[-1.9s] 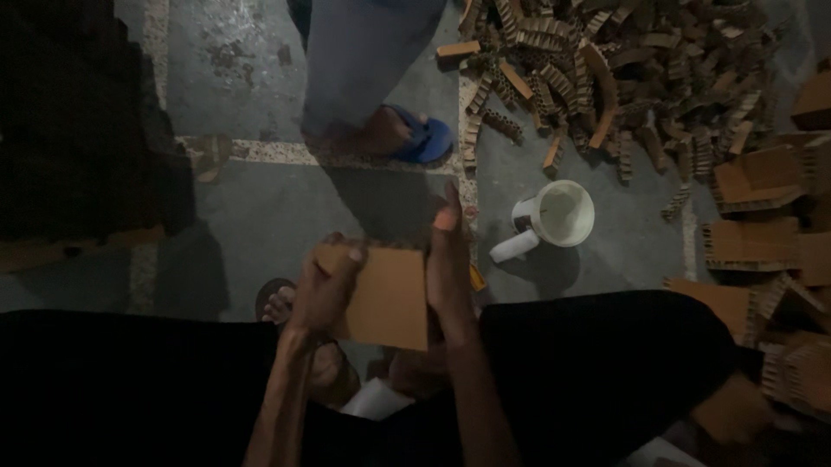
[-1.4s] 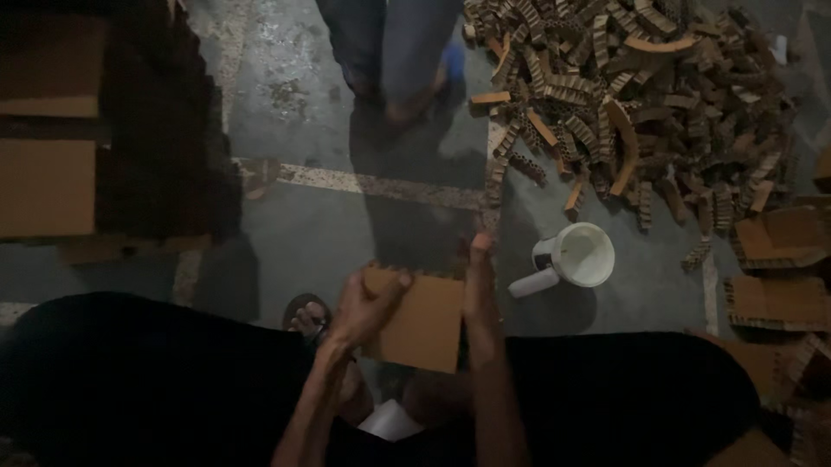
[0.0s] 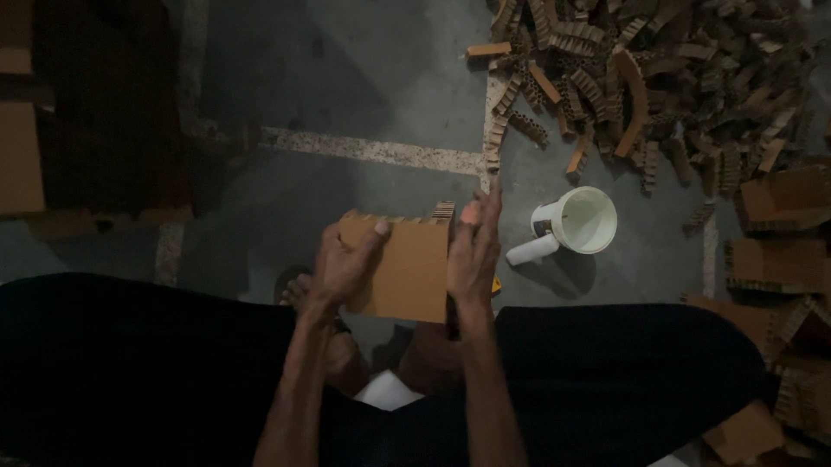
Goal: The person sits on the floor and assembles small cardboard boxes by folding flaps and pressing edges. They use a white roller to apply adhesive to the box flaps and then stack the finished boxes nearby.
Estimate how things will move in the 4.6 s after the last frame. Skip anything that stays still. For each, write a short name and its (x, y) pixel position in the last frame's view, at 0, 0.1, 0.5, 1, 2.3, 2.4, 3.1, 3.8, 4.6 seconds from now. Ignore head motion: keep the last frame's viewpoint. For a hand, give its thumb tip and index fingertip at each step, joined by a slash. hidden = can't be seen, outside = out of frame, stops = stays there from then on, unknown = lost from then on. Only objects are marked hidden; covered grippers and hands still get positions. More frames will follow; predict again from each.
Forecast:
folded cardboard corner box: (403, 267) (402, 269) (393, 261) (348, 214) hidden hidden hidden hidden hidden
left hand: (385, 225)/(382, 236) (387, 223)/(386, 240) (369, 219)/(370, 230) (285, 202)/(319, 195) (320, 198)/(318, 195) (314, 199)/(304, 196) outside outside (40, 179)/outside
right hand: (475, 210)/(497, 181) (475, 207)/(494, 179) (440, 224)/(470, 187) (445, 236)/(477, 193) (648, 174)/(639, 173) (724, 184)/(705, 165) (503, 161)/(493, 145) (264, 209)/(257, 194) (287, 230)/(282, 219)

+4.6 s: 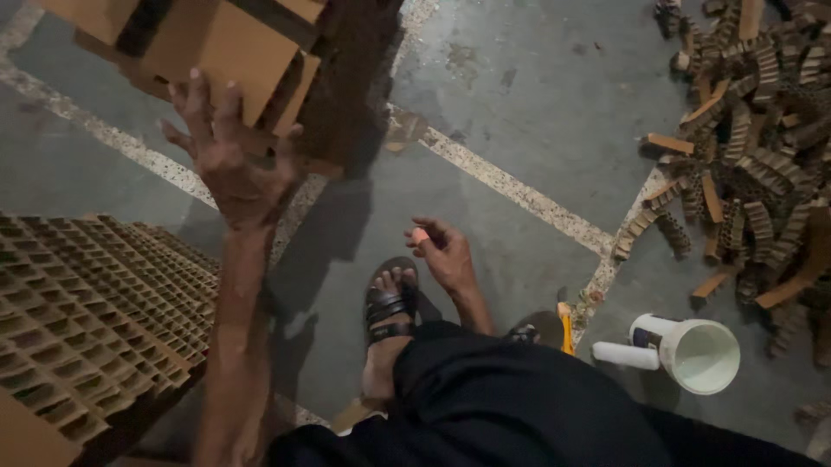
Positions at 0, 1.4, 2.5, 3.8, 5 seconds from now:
L-shaped three-panel cardboard blank: (214, 39) (214, 39) (214, 39) (272, 114) (417, 127)
stack of flat cardboard blanks: (231, 67) (231, 67) (231, 67) (271, 134) (412, 150)
left hand: (292, 123)/(234, 83) (277, 189)/(262, 154) (207, 128)/(237, 99) (284, 202)/(266, 157) (402, 169)/(366, 144)
right hand: (418, 231)/(415, 219) (426, 235)/(424, 223) (424, 245)/(422, 232) (428, 259)/(426, 248) (490, 197)/(505, 195)

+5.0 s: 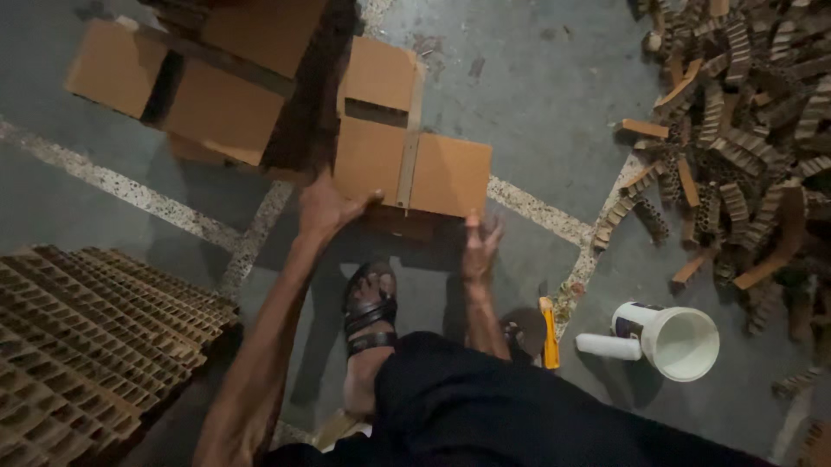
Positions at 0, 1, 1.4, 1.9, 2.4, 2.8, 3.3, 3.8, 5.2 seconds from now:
L-shaped three-panel cardboard blank: (396, 143) (387, 246) (345, 283) (246, 249) (244, 269) (420, 139) (580, 167) (644, 266) (497, 220)
stack of flat cardboard blanks: (393, 162) (381, 262) (341, 299) (254, 256) (275, 245) stops
white foam glue roller: (608, 346) (608, 346) (608, 346) (608, 346) (608, 346) (608, 346) (608, 346) (658, 424) (697, 371)
left hand: (381, 191)/(343, 165) (357, 287)/(326, 274) (344, 343)/(339, 325) (249, 297)/(200, 306) (252, 307)/(214, 302) (426, 216)/(401, 188) (581, 161)/(548, 144) (653, 322)/(638, 355) (488, 255)/(439, 228)
right hand: (473, 214)/(490, 209) (471, 276)/(462, 264) (437, 281)/(429, 252) (340, 246)/(364, 213) (368, 251)/(372, 218) (583, 272)/(581, 242) (634, 378)/(618, 340) (680, 417)/(659, 409) (722, 366)/(703, 366)

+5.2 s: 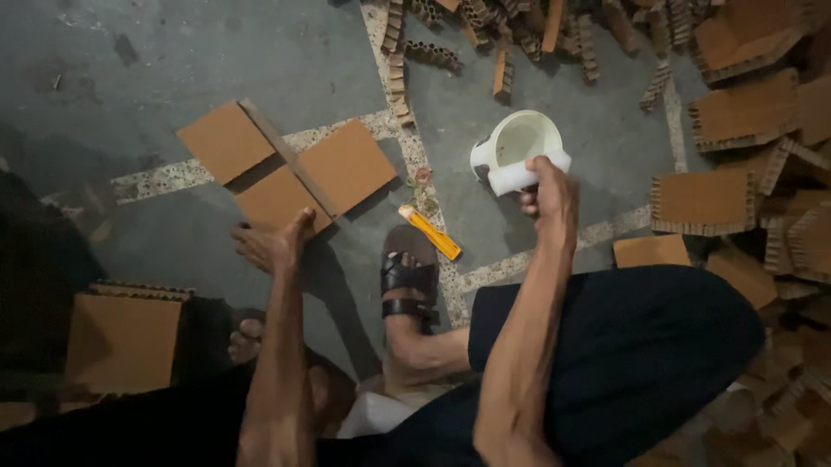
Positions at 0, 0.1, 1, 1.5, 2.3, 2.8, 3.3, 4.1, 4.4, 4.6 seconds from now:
L-shaped three-panel cardboard blank: (286, 173) (278, 170) (235, 174) (244, 170) (248, 172) (262, 218) (265, 223) (301, 210) (300, 224) (309, 225)
white foam glue roller: (528, 173) (520, 172) (347, 210) (358, 219) (318, 150) (572, 143) (541, 155) (432, 185) (356, 186) (341, 129)
left hand: (305, 212)/(241, 226) (299, 211)/(266, 227) (226, 223)/(233, 208) (230, 228)/(236, 209) (234, 226)/(244, 208) (251, 251)/(250, 238) (206, 236)/(213, 234) (241, 214)/(246, 189) (251, 222)/(253, 193) (255, 226)/(260, 197)
right hand: (534, 159)/(526, 167) (529, 163)/(522, 165) (339, 220)/(347, 206) (356, 232)/(368, 221) (314, 167)/(332, 156) (560, 141)/(585, 135) (531, 158)/(545, 155) (436, 189)/(436, 181) (340, 186)/(354, 164) (332, 138)/(343, 111)

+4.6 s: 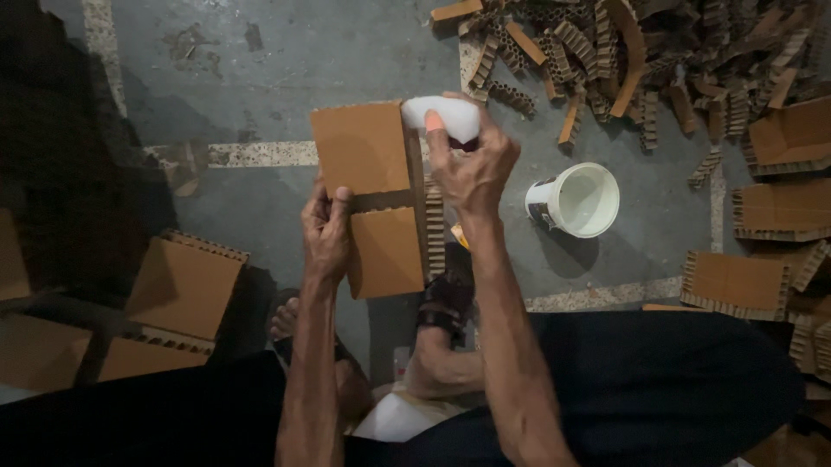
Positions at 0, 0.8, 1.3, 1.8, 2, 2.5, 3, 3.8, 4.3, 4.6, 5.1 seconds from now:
L-shaped three-panel cardboard blank: (386, 201) (379, 207) (391, 209) (392, 220) (393, 226) (390, 225) (394, 227) (393, 227) (403, 228) (365, 192) (332, 172)
white foam glue roller: (441, 117) (439, 141) (456, 112) (467, 98) (477, 142) (463, 218) (472, 204) (457, 177) (474, 163) (603, 191) (583, 204)
left hand: (344, 190)/(349, 167) (337, 191)/(345, 174) (344, 194)/(352, 174) (346, 197)/(359, 181) (356, 198)/(366, 183) (351, 198)/(367, 184) (351, 200)/(368, 185) (348, 199)/(372, 197) (351, 200)/(375, 199) (310, 183)/(332, 173) (271, 190)/(301, 162)
right hand: (437, 120)/(448, 100) (434, 146)/(441, 136) (457, 119)/(461, 110) (464, 113)/(468, 101) (473, 153)/(482, 127) (457, 221)/(467, 197) (466, 217)/(473, 192) (465, 196)/(452, 160) (475, 180)/(470, 148) (601, 205)/(618, 183) (582, 208)/(595, 202)

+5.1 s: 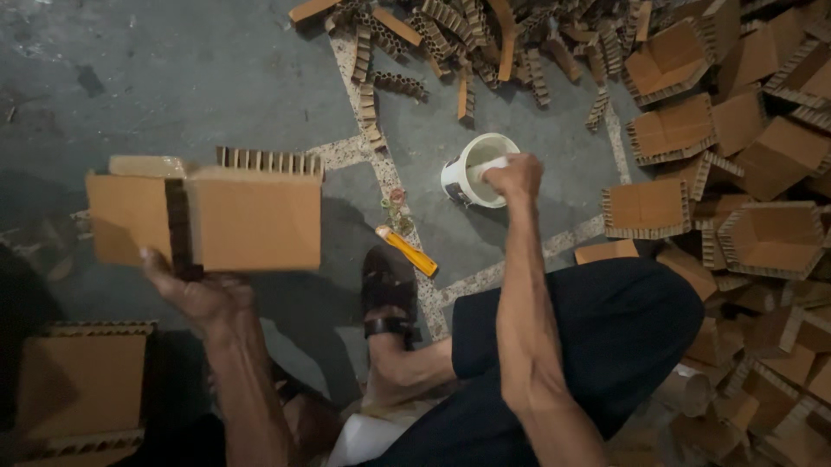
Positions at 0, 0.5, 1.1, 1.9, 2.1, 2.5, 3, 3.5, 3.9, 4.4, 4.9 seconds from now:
L-shaped three-panel cardboard blank: (208, 211) (220, 178) (262, 171) (262, 177) (271, 180) (272, 180) (260, 179) (258, 198) (274, 198) (274, 198) (265, 204)
white foam glue roller: (491, 169) (508, 172) (315, 200) (346, 235) (331, 170) (340, 236) (345, 248) (508, 161) (522, 150) (427, 184) (309, 240)
left hand: (137, 252)/(165, 211) (199, 226)/(211, 195) (262, 223)/(274, 225) (253, 234)/(253, 206) (266, 240)/(263, 204) (248, 239)/(254, 206) (241, 243)/(242, 208) (254, 251)/(240, 250) (263, 259)/(241, 270) (277, 262)/(262, 277) (270, 262)/(256, 278)
right hand: (490, 174)/(501, 164) (520, 159)/(523, 171) (307, 204)/(317, 175) (344, 241)/(350, 216) (320, 177)/(331, 146) (334, 241)/(343, 211) (339, 256)/(348, 228) (504, 163)/(516, 153) (521, 150)/(534, 152) (430, 179)/(430, 178) (301, 245)/(304, 227)

